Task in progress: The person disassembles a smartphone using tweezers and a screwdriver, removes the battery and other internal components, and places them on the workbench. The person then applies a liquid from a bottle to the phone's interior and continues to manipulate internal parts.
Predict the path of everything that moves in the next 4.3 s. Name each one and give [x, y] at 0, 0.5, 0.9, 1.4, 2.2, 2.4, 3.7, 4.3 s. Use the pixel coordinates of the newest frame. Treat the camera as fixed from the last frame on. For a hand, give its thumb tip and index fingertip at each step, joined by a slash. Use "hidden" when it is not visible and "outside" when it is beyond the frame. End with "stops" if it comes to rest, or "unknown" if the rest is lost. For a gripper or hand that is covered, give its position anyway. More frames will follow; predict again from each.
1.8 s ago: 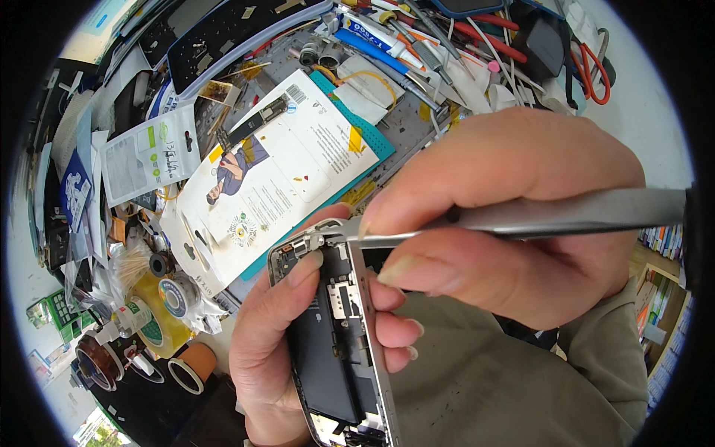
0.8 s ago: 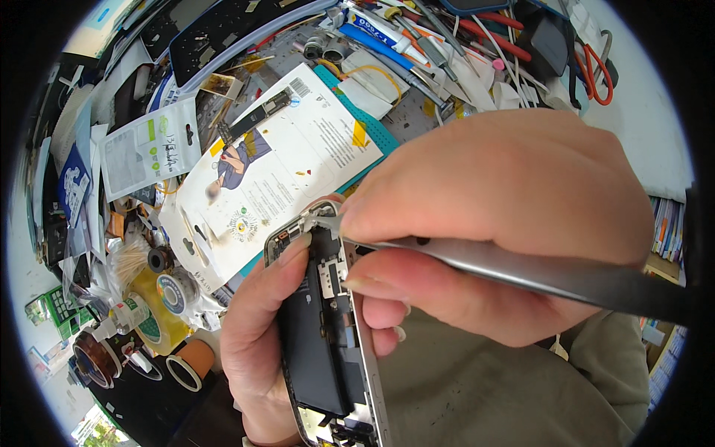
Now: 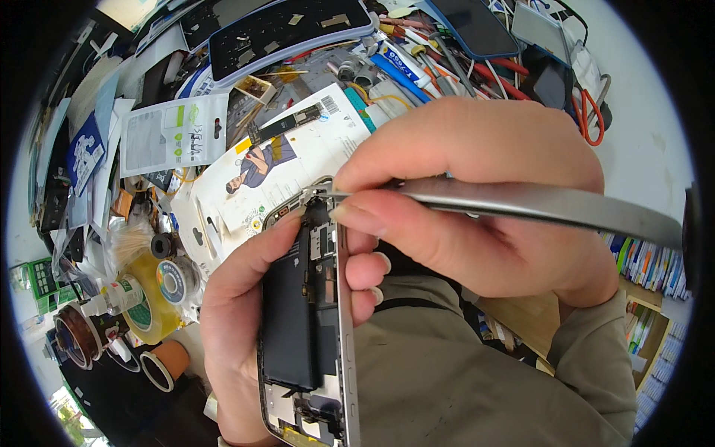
opened smartphone: [305, 318] [292, 323] [284, 324] [313, 341] [223, 373] [176, 358] hidden hidden
metal tweezers: [503, 201] [504, 192] [497, 201] [440, 249] [327, 172] [147, 192] hidden hidden
left hand: [271, 216]/[321, 209] [253, 220]/[327, 213] [260, 214]/[320, 203] [265, 246]/[316, 204] [198, 332]/[196, 278] [166, 315]/[168, 262] unknown
right hand: [360, 192]/[355, 172] [361, 211]/[351, 181] [345, 222]/[338, 180] [323, 270]/[316, 226] [275, 212]/[299, 277] [167, 250]/[152, 239] unknown

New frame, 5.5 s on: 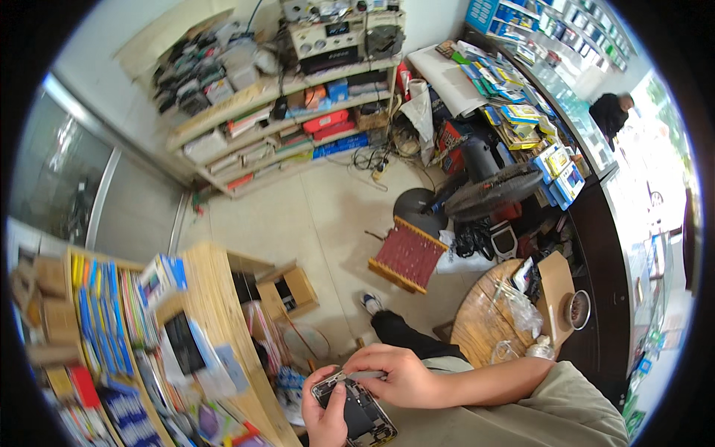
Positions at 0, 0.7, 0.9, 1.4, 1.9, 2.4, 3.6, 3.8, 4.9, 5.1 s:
opened smartphone: [353, 411] [296, 76] [303, 38] [342, 10] outside stops
metal tweezers: [364, 375] [394, 10] outside outside outside outside stops
left hand: [338, 384]/[324, 369] [296, 60]/[306, 65] [307, 29]/[317, 32] [325, 7]/[348, 9] outside stops
right hand: [358, 379]/[349, 370] [372, 10]/[373, 11] outside outside outside stops

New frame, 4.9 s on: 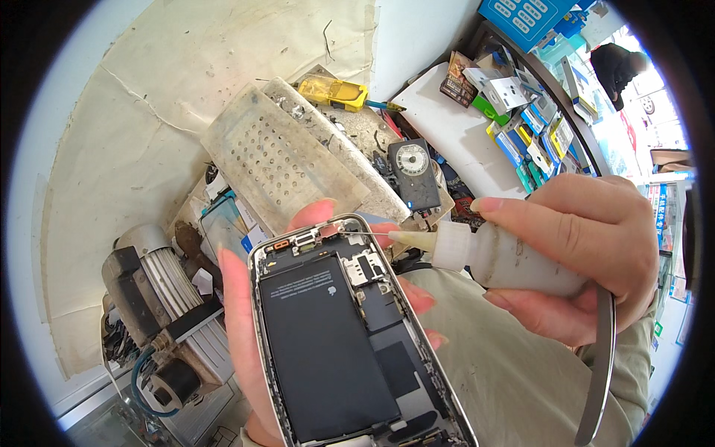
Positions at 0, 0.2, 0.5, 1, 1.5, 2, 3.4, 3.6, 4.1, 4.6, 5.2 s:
opened smartphone: [344, 340] [344, 341] [323, 348] [328, 353] [354, 341] [362, 341] [368, 333] [367, 334] [363, 336] [360, 335] [358, 329]
metal tweezers: [604, 346] [605, 349] [632, 248] [387, 116] [584, 199] [517, 272] [500, 251] [497, 262] stops
white needle-tip squeeze bottle: [512, 257] [514, 259] [542, 160] [363, 118] stops
left hand: [225, 255]/[316, 196] [223, 253]/[317, 193] [213, 263]/[290, 200] [301, 320]/[301, 244] [330, 287]/[319, 245] [348, 293]/[335, 256] [350, 290]/[331, 251] [355, 297]/[334, 253] [354, 301]/[329, 254] [353, 300]/[327, 252] [348, 297]/[318, 249]
right hand: [514, 296]/[499, 208] [516, 301]/[502, 212] [533, 254]/[512, 103] [368, 139]/[369, 102] [637, 173]/[538, 212] [520, 283]/[477, 260] [507, 235]/[459, 247] [506, 244]/[458, 257] [504, 250]/[457, 263] [504, 250]/[461, 265] [503, 250]/[458, 270]

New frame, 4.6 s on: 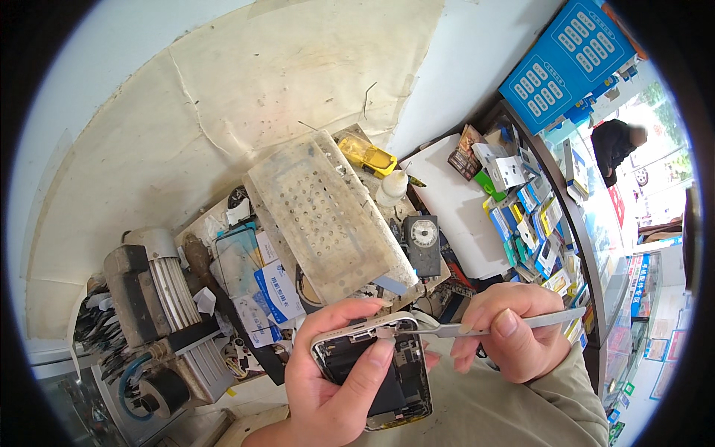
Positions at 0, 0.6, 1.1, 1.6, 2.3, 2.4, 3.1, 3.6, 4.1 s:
metal tweezers: [490, 327] [491, 327] [491, 326] [495, 312] [493, 316] [492, 315] [493, 308] [498, 310] [502, 303]
left hand: [378, 344]/[357, 303] [373, 342]/[349, 299] [378, 340]/[353, 296] [386, 345]/[364, 300] [395, 344]/[373, 296] [395, 345]/[372, 297] [392, 350]/[373, 302] [400, 351]/[380, 300] [407, 347]/[389, 295]
right hand: [498, 318]/[465, 326] [498, 318]/[462, 330] [498, 316]/[463, 319] [509, 303]/[470, 314] [509, 306]/[468, 316] [509, 306]/[467, 319] [509, 302]/[468, 309] [505, 302]/[471, 313] [508, 293]/[477, 307]

